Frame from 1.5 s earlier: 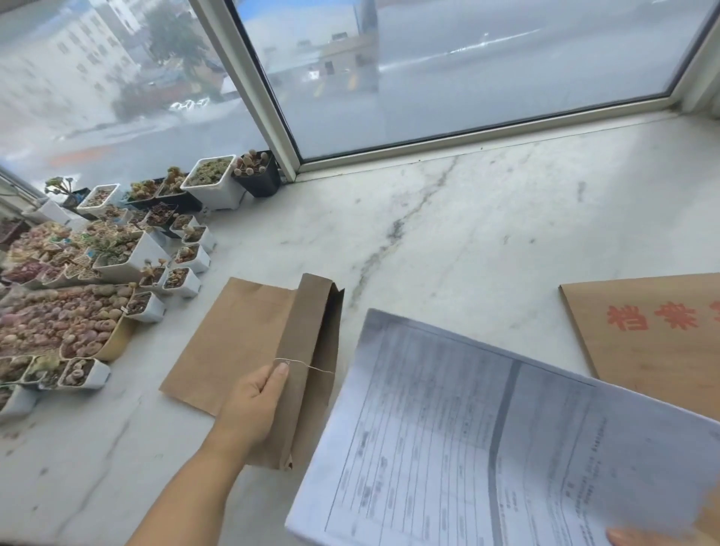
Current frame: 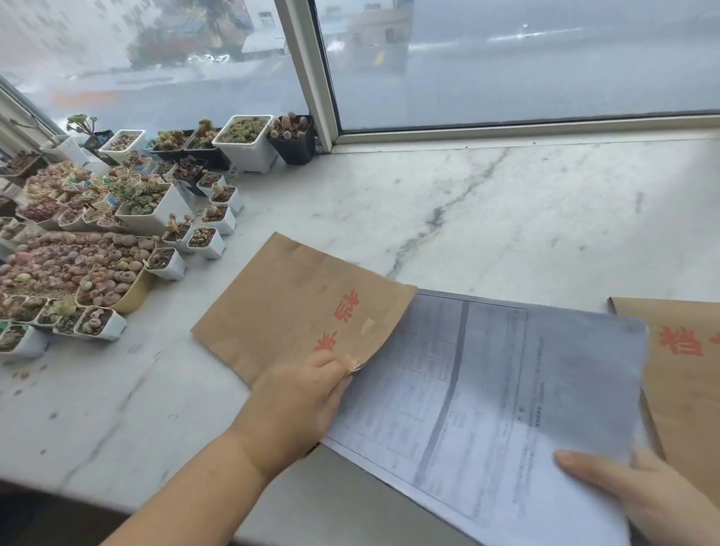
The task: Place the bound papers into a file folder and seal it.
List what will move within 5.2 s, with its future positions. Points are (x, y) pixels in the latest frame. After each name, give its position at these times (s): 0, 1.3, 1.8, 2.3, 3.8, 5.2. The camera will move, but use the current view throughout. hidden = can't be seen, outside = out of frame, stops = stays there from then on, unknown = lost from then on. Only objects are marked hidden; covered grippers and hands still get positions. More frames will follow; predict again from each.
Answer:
brown string-tie file envelope: hidden (456, 292) (420, 372) (413, 373) (414, 365) (706, 468)

